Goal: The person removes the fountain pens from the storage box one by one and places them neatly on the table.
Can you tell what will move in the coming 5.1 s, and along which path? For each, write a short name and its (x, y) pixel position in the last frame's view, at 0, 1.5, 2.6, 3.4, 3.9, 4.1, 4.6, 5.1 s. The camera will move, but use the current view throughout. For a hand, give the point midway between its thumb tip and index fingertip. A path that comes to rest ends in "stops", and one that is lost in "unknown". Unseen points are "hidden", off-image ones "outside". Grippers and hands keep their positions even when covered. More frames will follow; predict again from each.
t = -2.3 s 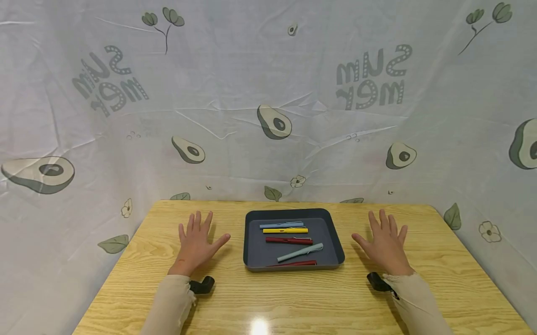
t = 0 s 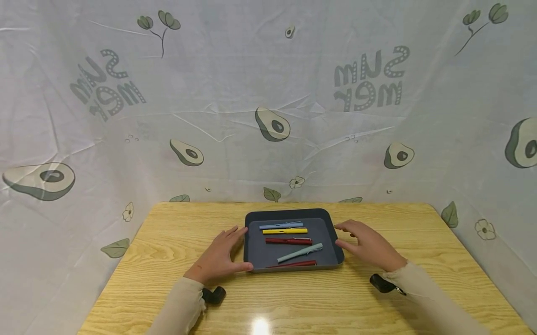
mint green fountain pen: (300, 252) (299, 254) (301, 243) (311, 235) (325, 233) (329, 230) (342, 227) (355, 228)
right hand: (340, 235) (324, 251) (325, 243) (338, 237) (352, 235) (357, 233) (370, 232) (381, 230)

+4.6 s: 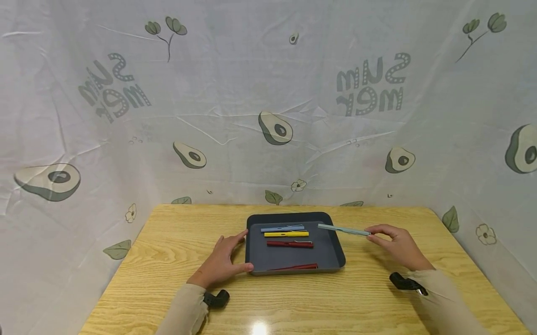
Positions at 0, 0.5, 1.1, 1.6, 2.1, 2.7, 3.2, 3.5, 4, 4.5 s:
mint green fountain pen: (344, 230) (357, 230) (364, 234) stops
right hand: (371, 234) (383, 233) (389, 235) (385, 238) (384, 237) (376, 232) (362, 232) (358, 232) (354, 230) (352, 230)

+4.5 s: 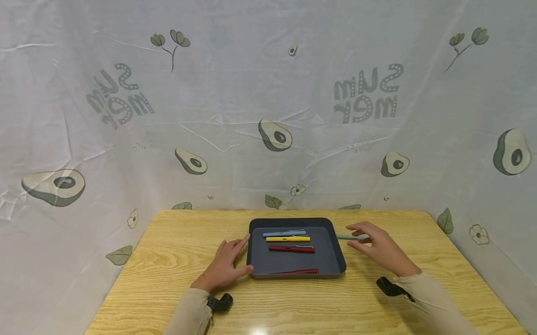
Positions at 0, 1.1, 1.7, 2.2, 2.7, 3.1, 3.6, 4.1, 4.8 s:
yellow fountain pen: (288, 239) (288, 239) (288, 239) (285, 243) (283, 241) (289, 239) (291, 239) (289, 242) (302, 244)
left hand: (256, 250) (257, 252) (253, 258) (252, 256) (254, 254) (255, 252) (255, 251) (253, 253) (257, 271)
right hand: (350, 235) (317, 240) (311, 242) (308, 243) (306, 240) (311, 240) (313, 242) (311, 245) (326, 246)

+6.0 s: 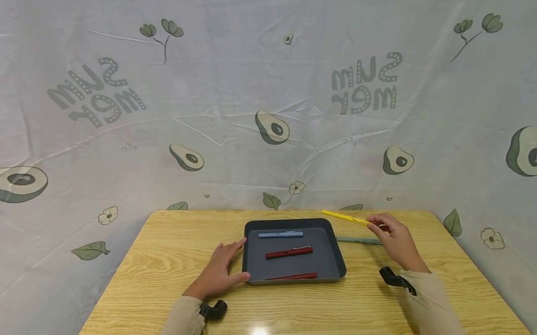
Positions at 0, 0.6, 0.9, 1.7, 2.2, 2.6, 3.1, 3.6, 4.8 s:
yellow fountain pen: (347, 218) (359, 222) (357, 231) (355, 231) (353, 232) stops
right hand: (372, 222) (385, 224) (381, 228) (377, 235) (375, 234) (375, 231) (366, 227) (362, 233) (339, 236)

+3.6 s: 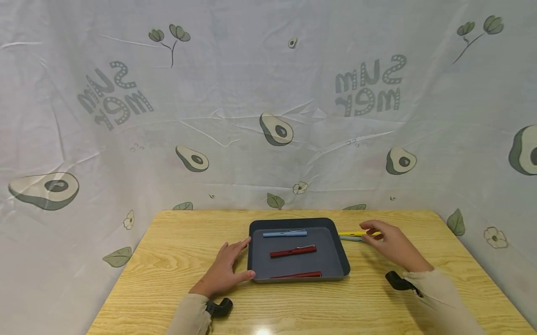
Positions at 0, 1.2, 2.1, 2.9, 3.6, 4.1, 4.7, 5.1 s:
dark red fountain pen: (293, 251) (293, 251) (293, 251) (291, 250) (287, 249) (283, 251) (281, 246) (282, 244)
right hand: (365, 232) (343, 235) (311, 235) (311, 245) (310, 250) (306, 250) (303, 245) (304, 244)

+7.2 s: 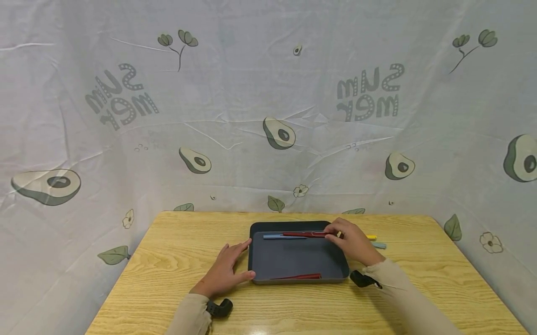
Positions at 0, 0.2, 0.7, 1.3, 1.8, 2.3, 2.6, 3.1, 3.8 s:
dark red fountain pen: (306, 234) (310, 234) (314, 236) (318, 235) (326, 233) (333, 232) (338, 232) (347, 231) (356, 230)
right hand: (328, 236) (331, 236) (335, 237) (340, 237) (347, 235) (355, 234) (360, 235) (369, 234) (377, 232)

